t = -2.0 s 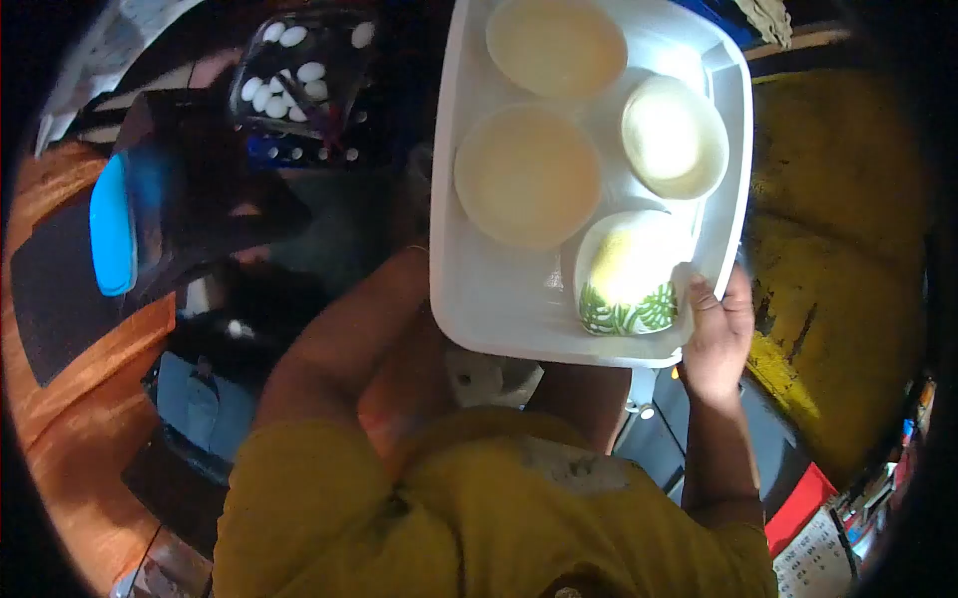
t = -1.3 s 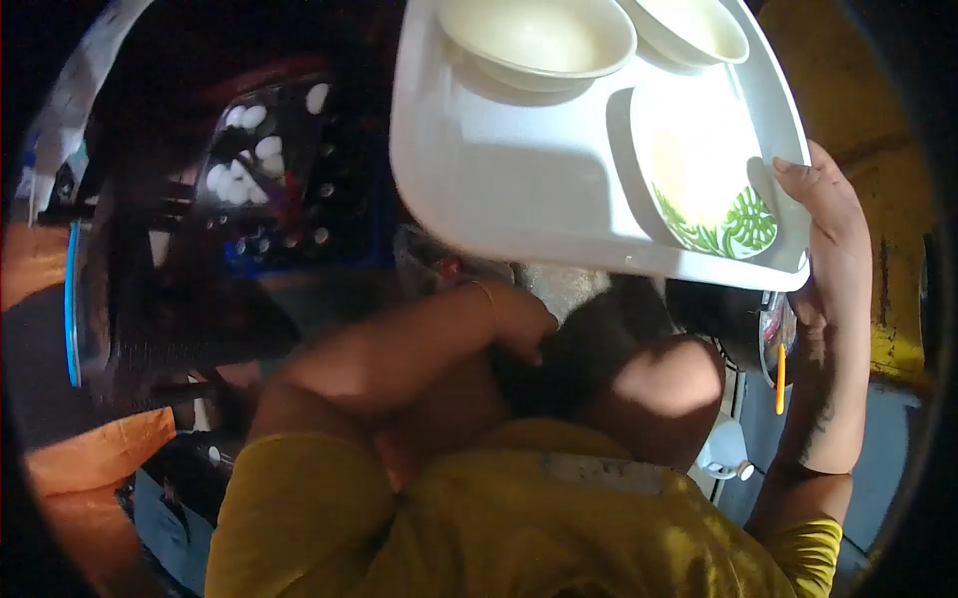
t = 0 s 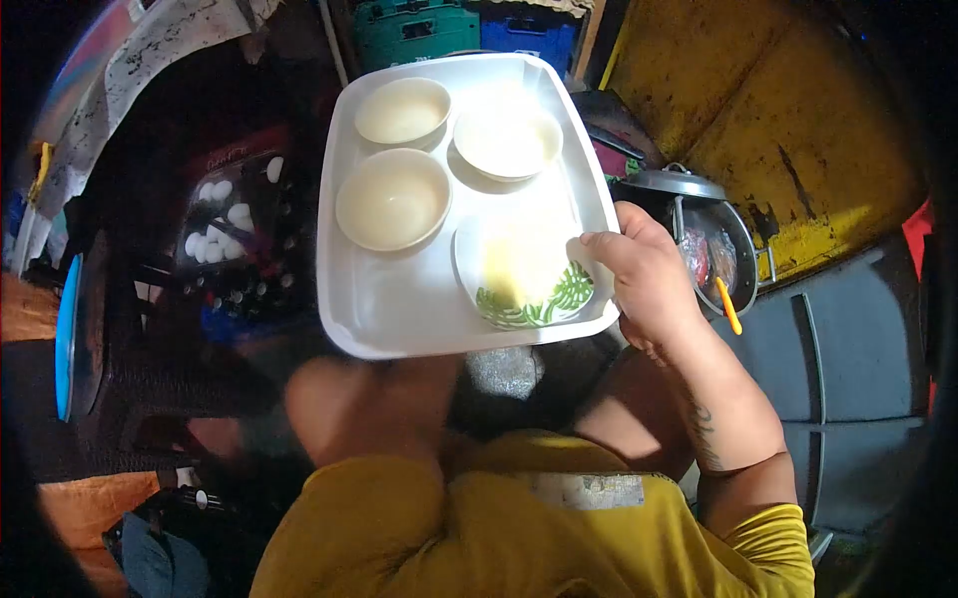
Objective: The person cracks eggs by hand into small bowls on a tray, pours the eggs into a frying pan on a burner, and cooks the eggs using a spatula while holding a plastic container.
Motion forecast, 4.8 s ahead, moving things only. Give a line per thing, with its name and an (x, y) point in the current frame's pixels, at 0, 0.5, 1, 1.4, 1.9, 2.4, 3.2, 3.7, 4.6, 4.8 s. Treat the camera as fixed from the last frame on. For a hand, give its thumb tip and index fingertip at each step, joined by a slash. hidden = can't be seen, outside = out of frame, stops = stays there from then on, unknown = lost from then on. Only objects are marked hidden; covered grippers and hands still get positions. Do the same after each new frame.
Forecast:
white tray with small bowls: (461, 206) (422, 223) (422, 207) (427, 206) (442, 198) (444, 205) (418, 236) (423, 234) (392, 250) (313, 238)
metal tray of eggs and utensils: (237, 212) (237, 212) (237, 212) (230, 208) (235, 219) (237, 231) (253, 327) (303, 379) (348, 395) (341, 393)
clear plastic trash bag: hidden (489, 348) (456, 393) stops
left hand: (486, 333)/(480, 325) (549, 391)/(545, 377) (240, 262)/(236, 270) (263, 248)/(243, 246) (233, 261)/(227, 267) (232, 282)/(225, 282) (256, 395)/(245, 387) (317, 445)/(301, 437) (370, 433)/(352, 428) (357, 435)/(348, 427)
right hand: (589, 237)/(575, 223) (580, 241)/(566, 229) (598, 237)/(584, 226) (601, 269)/(589, 259) (601, 267)/(593, 259) (599, 271)/(589, 263) (598, 253)/(584, 245) (599, 256)/(583, 247) (518, 250)/(501, 239) (422, 241)/(416, 232)

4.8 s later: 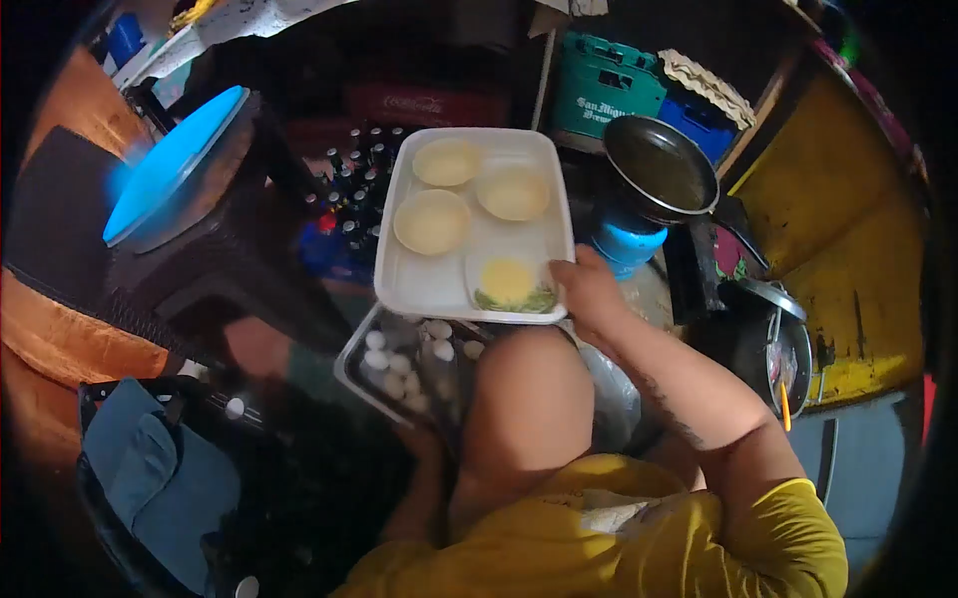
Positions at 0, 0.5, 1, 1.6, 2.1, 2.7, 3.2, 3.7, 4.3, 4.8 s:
white tray with small bowls: (474, 224) (424, 185) (418, 177) (402, 183) stops
white egg: hidden hidden hidden hidden hidden (453, 290) (448, 282) (464, 271) (437, 277) (429, 270)
white egg: hidden hidden hidden hidden hidden hidden hidden (390, 310) (408, 254) (398, 246)
left hand: (409, 408)/(401, 398) (404, 391)/(386, 378) (395, 343)/(377, 332) (410, 330)/(408, 327) (442, 343)/(439, 337) (434, 298)/(422, 273) (431, 325)/(426, 323) (406, 308)/(384, 297) (422, 273)/(401, 233) (398, 259)/(381, 237)
right hand: (553, 265)/(547, 256) (464, 216)/(465, 216) (451, 204)/(462, 215) (512, 283)/(521, 301) (553, 278)/(566, 296) (445, 269)/(445, 267) (441, 277)/(443, 268) (459, 258)/(457, 256) (438, 254)/(420, 257) (434, 251)/(423, 251)

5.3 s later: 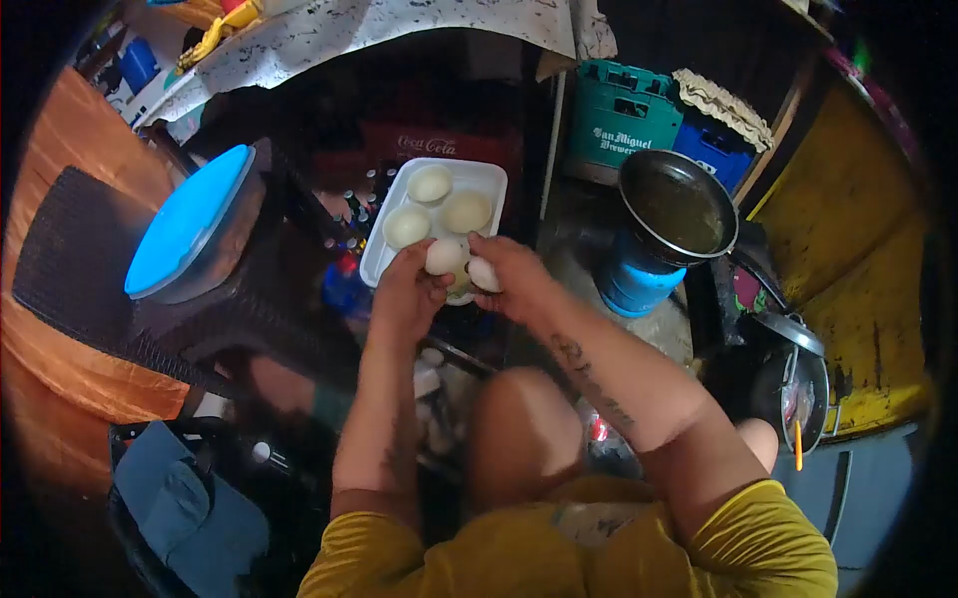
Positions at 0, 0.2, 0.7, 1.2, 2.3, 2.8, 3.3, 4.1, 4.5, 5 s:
clear plastic trash bag: (602, 428) (602, 428) (602, 428) (602, 428) (602, 428) (602, 428) (602, 428) (602, 428) (602, 428) (623, 424)
white egg: (484, 274) (471, 245) (453, 220) (438, 199) hidden hidden hidden (598, 287) hidden hidden
white egg: (446, 256) (432, 224) (454, 189) (463, 192) (457, 191) (455, 196) (508, 230) (618, 310) (612, 435) hidden
left hand: (418, 250)/(436, 242) (415, 226)/(423, 212) (446, 198)/(437, 184) (458, 205)/(455, 182) (460, 202)/(454, 181) (453, 204)/(451, 186) (440, 192)/(438, 181) (615, 302)/(610, 277) (578, 425)/(579, 414) (569, 416)/(565, 404)
right hand: (477, 235)/(470, 250) (463, 219)/(452, 226) (456, 188)/(455, 176) (463, 205)/(460, 184) (457, 207)/(459, 183) (465, 207)/(456, 184) (472, 196)/(457, 183) (630, 277)/(608, 286) (604, 419)/(600, 424) (611, 437)/(635, 394)

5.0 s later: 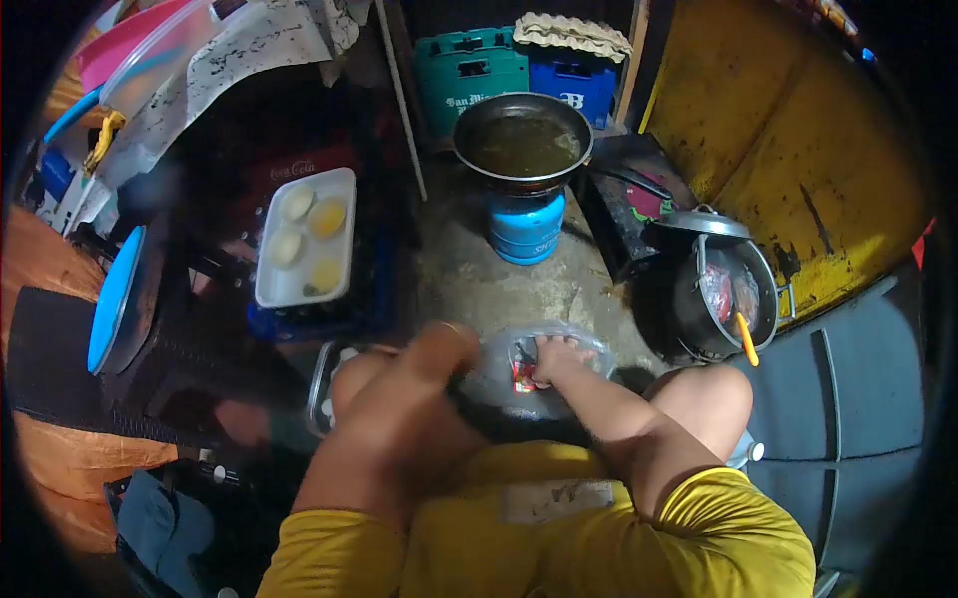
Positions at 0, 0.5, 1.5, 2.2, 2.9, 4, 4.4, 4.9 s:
clear plastic trash bag: (536, 368) (462, 307) (378, 311) stops
white egg: hidden hidden (326, 304) (352, 299) (301, 273) hidden hidden (286, 224)
white egg: hidden hidden hidden (328, 349) (247, 271) (263, 229) (268, 230) (241, 237)
left hand: (460, 372)/(458, 363) (406, 321)/(406, 313) (322, 360)/(321, 359) (337, 343)/(326, 342) (238, 277)/(252, 262) (266, 237)/(262, 221) (271, 245)/(266, 230) (259, 241)/(248, 227)
right hand: (523, 384)/(540, 335) (466, 300)/(470, 258) (319, 297)/(322, 292) (351, 286)/(344, 288) (299, 246)/(291, 257) (269, 239)/(266, 221) (282, 233)/(274, 221) (269, 219)/(271, 204)

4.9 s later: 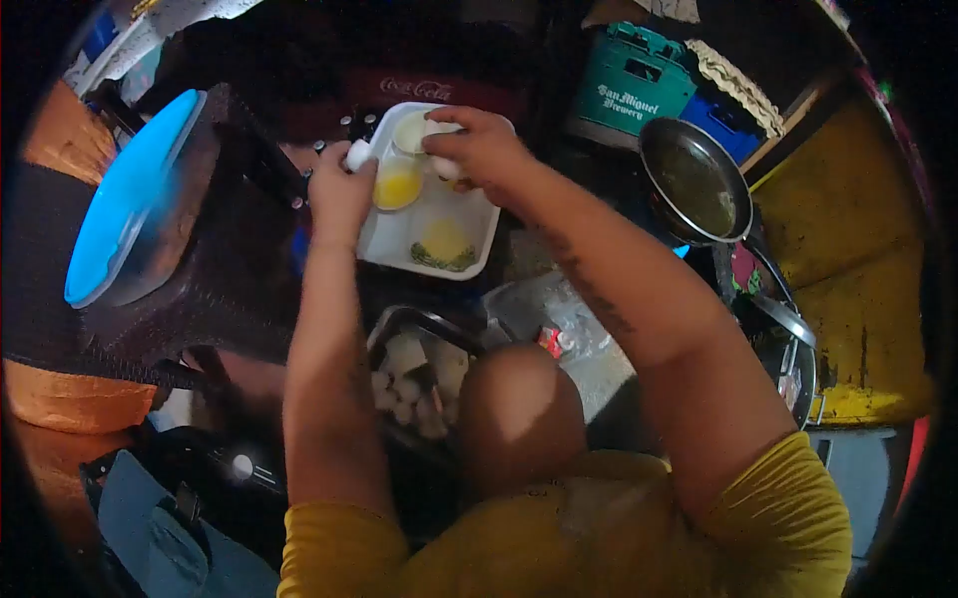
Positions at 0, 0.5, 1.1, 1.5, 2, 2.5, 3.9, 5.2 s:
white egg: (446, 166) (461, 249) (481, 360) (484, 328) (487, 288) (509, 291) hidden (533, 244)
white egg: (358, 155) (545, 336) hidden hidden hidden hidden hidden hidden
white egg: hidden hidden hidden (395, 347) (420, 275) (459, 249) (428, 116) (483, 225)
left hand: (374, 168)/(362, 143) (504, 280)/(492, 247) (416, 383)/(410, 379) (411, 352)/(386, 339) (427, 287)/(406, 255) (420, 244)/(437, 221) (425, 134)/(413, 111) (457, 236)/(461, 206)
right hand: (428, 150)/(426, 128) (582, 292)/(588, 258) (485, 340)/(463, 337) (498, 305)/(470, 311) (504, 262)/(473, 272) (478, 251)/(473, 248) (429, 125)/(428, 103) (496, 252)/(495, 201)

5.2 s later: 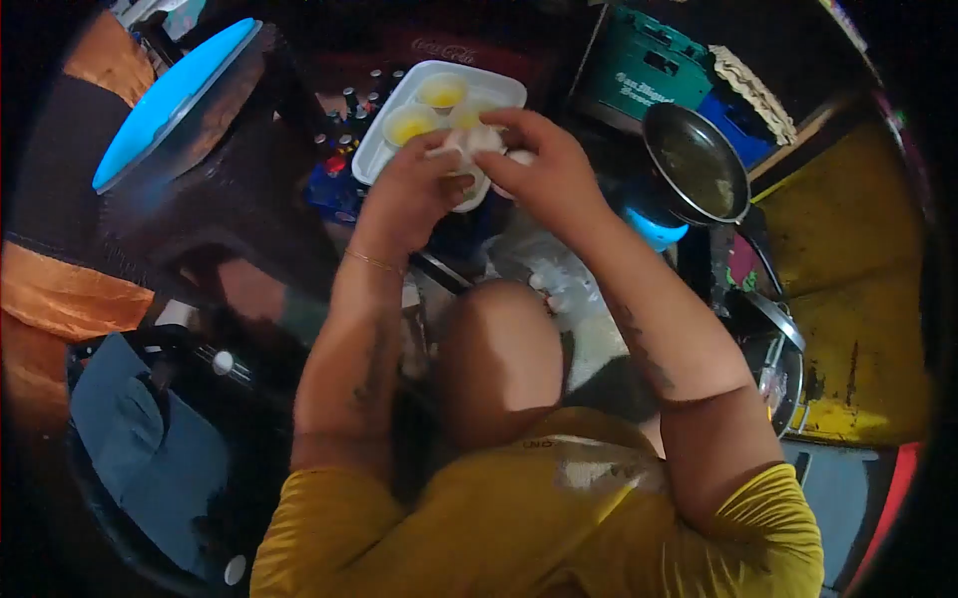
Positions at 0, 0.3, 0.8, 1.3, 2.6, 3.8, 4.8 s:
white egg: (516, 161) (465, 213) (410, 274) hidden hidden hidden hidden
white egg: (476, 144) (554, 250) hidden hidden hidden hidden hidden
left hand: (452, 150)/(461, 131) (550, 228)/(547, 191) (417, 265)/(413, 252) (388, 298)/(374, 295) (471, 105)/(463, 100) (408, 107)/(406, 106) (448, 170)/(445, 166)
right hand: (482, 160)/(488, 125) (578, 241)/(586, 207) (492, 264)/(493, 233) (525, 288)/(546, 285) (626, 378)/(632, 374) (605, 388)/(610, 372) (600, 391)/(604, 373)

